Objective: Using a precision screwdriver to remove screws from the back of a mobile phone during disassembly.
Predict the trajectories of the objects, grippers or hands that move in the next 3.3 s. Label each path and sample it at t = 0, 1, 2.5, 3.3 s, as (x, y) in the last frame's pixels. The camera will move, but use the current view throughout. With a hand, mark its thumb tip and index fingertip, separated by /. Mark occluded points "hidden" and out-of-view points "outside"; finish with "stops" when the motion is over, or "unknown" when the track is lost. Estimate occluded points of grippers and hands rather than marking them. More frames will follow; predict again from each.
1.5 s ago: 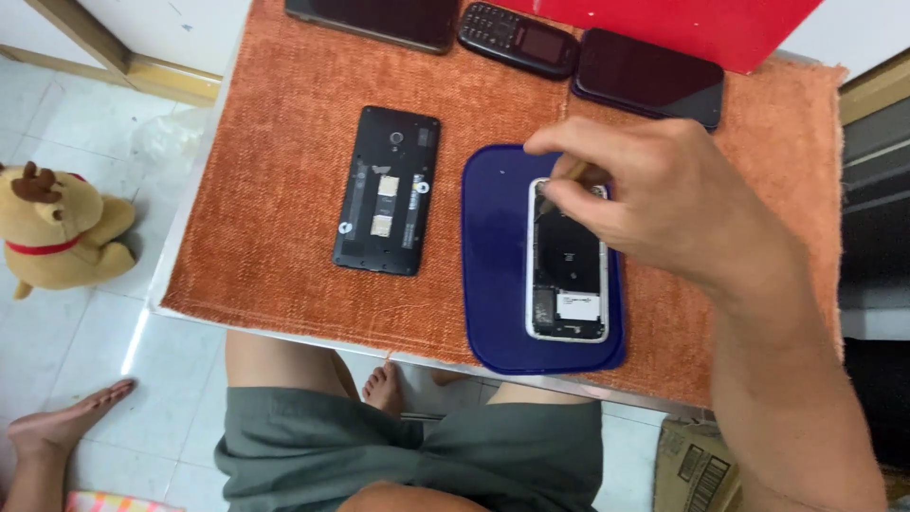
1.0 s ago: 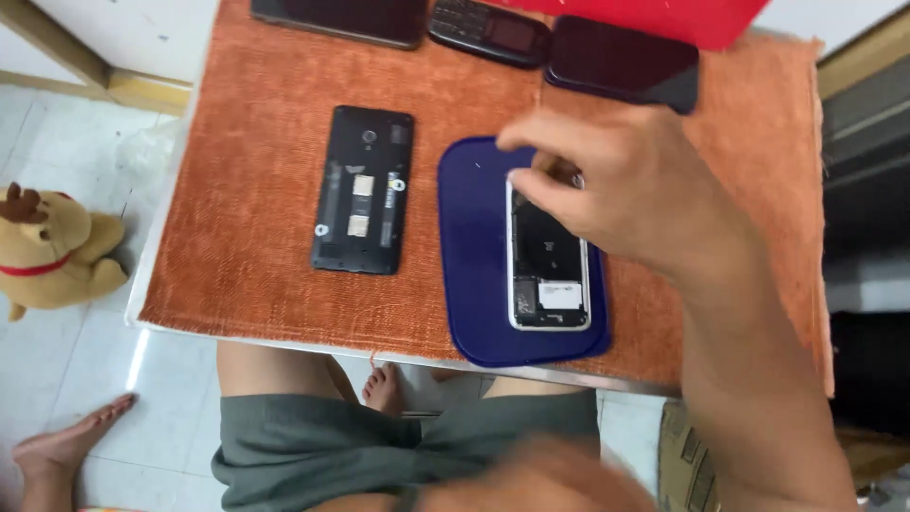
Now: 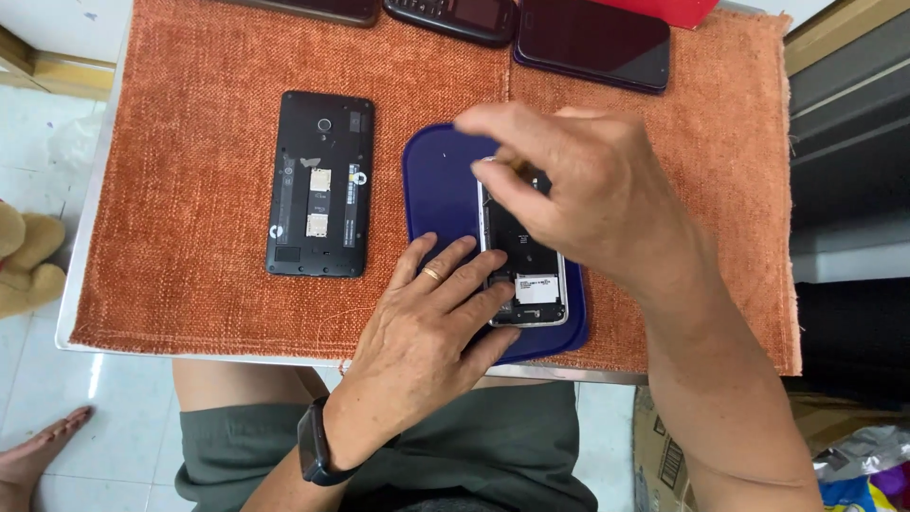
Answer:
gold precision screwdriver: (518, 166) (516, 165) (497, 165) hidden
right hand: (482, 157)/(465, 129) (482, 151)/(461, 124) (500, 158)/(448, 132) (488, 157)/(458, 126)

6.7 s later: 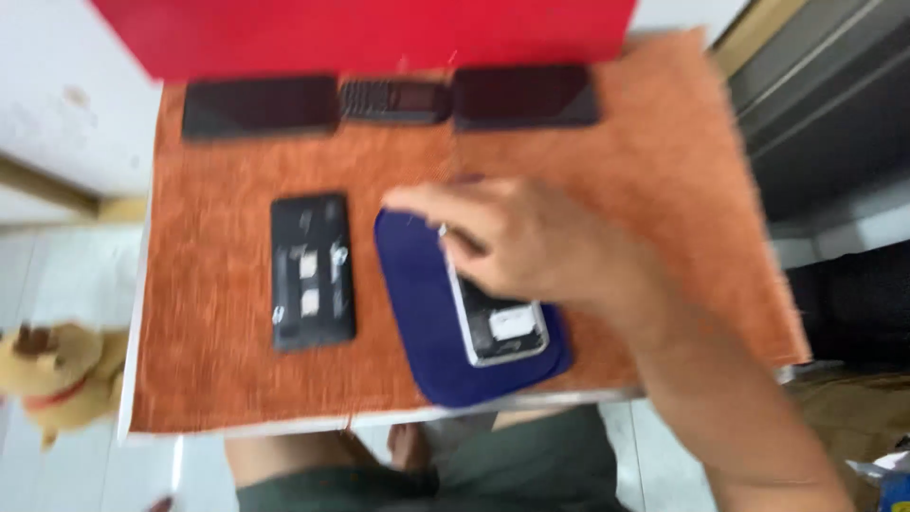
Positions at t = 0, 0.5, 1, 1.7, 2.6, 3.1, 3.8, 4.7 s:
right hand: (455, 233)/(389, 195) (438, 244)/(403, 231) (435, 248)/(402, 222) (431, 247)/(408, 224) (432, 258)/(398, 236) (451, 257)/(403, 225) (439, 249)/(396, 240) (442, 238)/(407, 227)

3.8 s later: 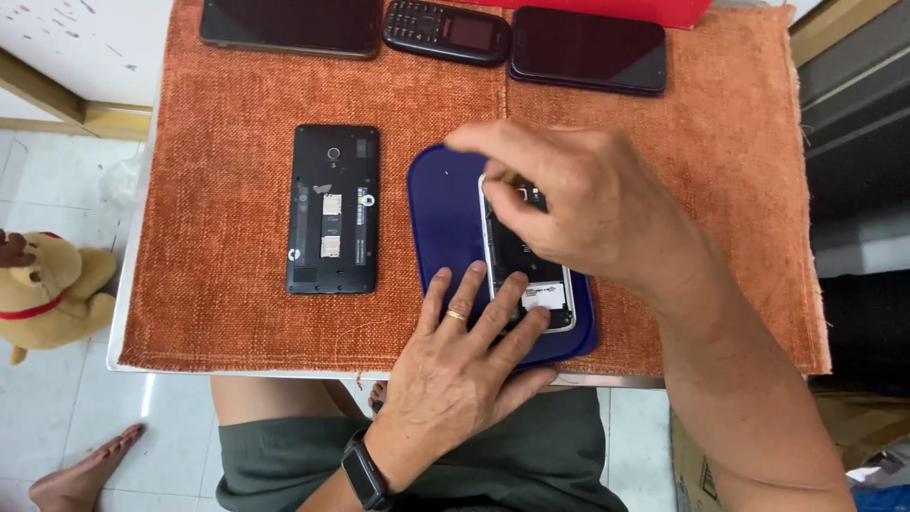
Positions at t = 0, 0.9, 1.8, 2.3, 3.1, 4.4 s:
gold precision screwdriver: (509, 176) (516, 174) (531, 156) (530, 153) (515, 164) (523, 151)
right hand: (493, 168)/(453, 145) (498, 156)/(466, 133) (497, 191)/(454, 126) (484, 198)/(445, 144) (479, 162)/(458, 156) (480, 158)/(452, 119)

